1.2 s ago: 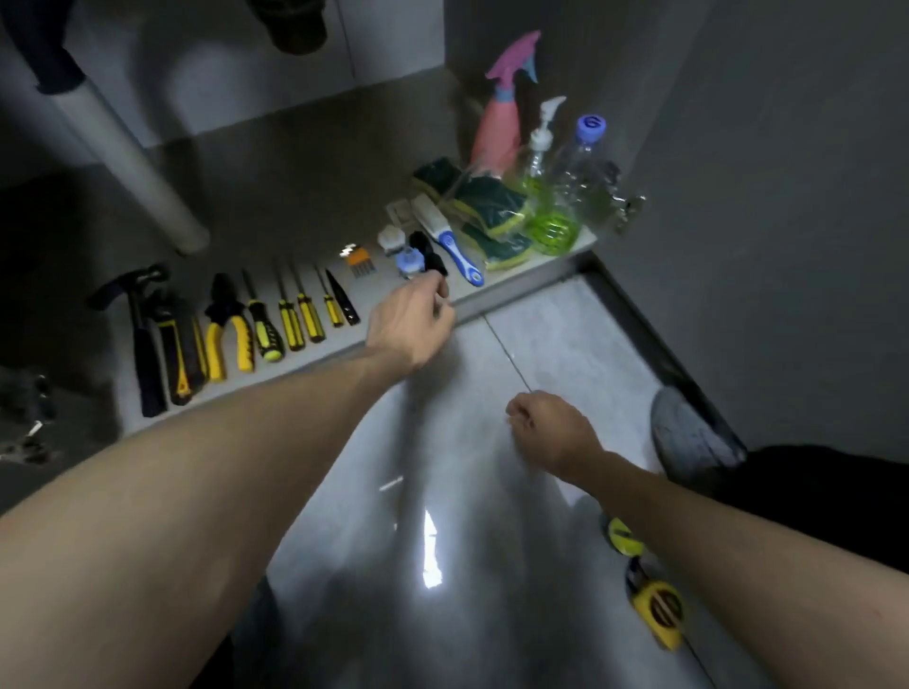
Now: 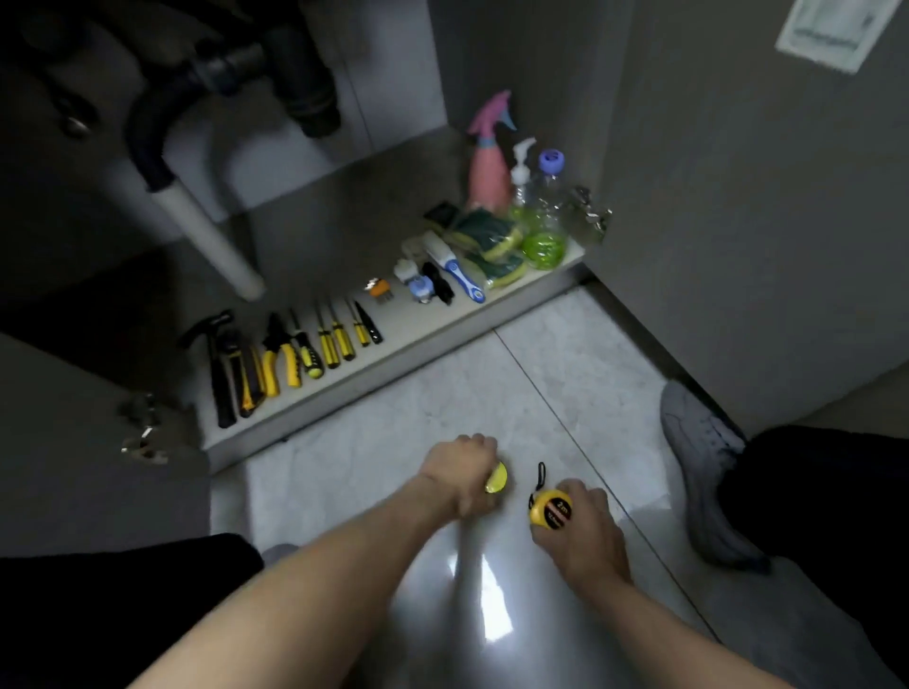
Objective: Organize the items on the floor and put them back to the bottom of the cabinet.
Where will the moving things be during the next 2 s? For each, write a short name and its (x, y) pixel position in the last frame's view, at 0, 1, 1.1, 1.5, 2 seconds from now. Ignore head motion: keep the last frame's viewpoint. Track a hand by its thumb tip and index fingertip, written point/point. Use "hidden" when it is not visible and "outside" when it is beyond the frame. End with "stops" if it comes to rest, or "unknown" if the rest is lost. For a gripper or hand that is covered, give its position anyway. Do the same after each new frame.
yellow tape measure: (551, 510) (382, 312) stops
small yellow-green tape roll: (494, 477) (357, 263) (355, 261) (354, 274) (355, 276)
left hand: (492, 495)/(484, 455) (365, 281)/(354, 254) (361, 279)/(351, 253) (356, 292)/(350, 271) (360, 295)/(348, 272)
right hand: (532, 527)/(553, 498) (390, 332)/(394, 308) (390, 333)/(393, 306) (391, 329)/(394, 301) (397, 329)/(396, 303)

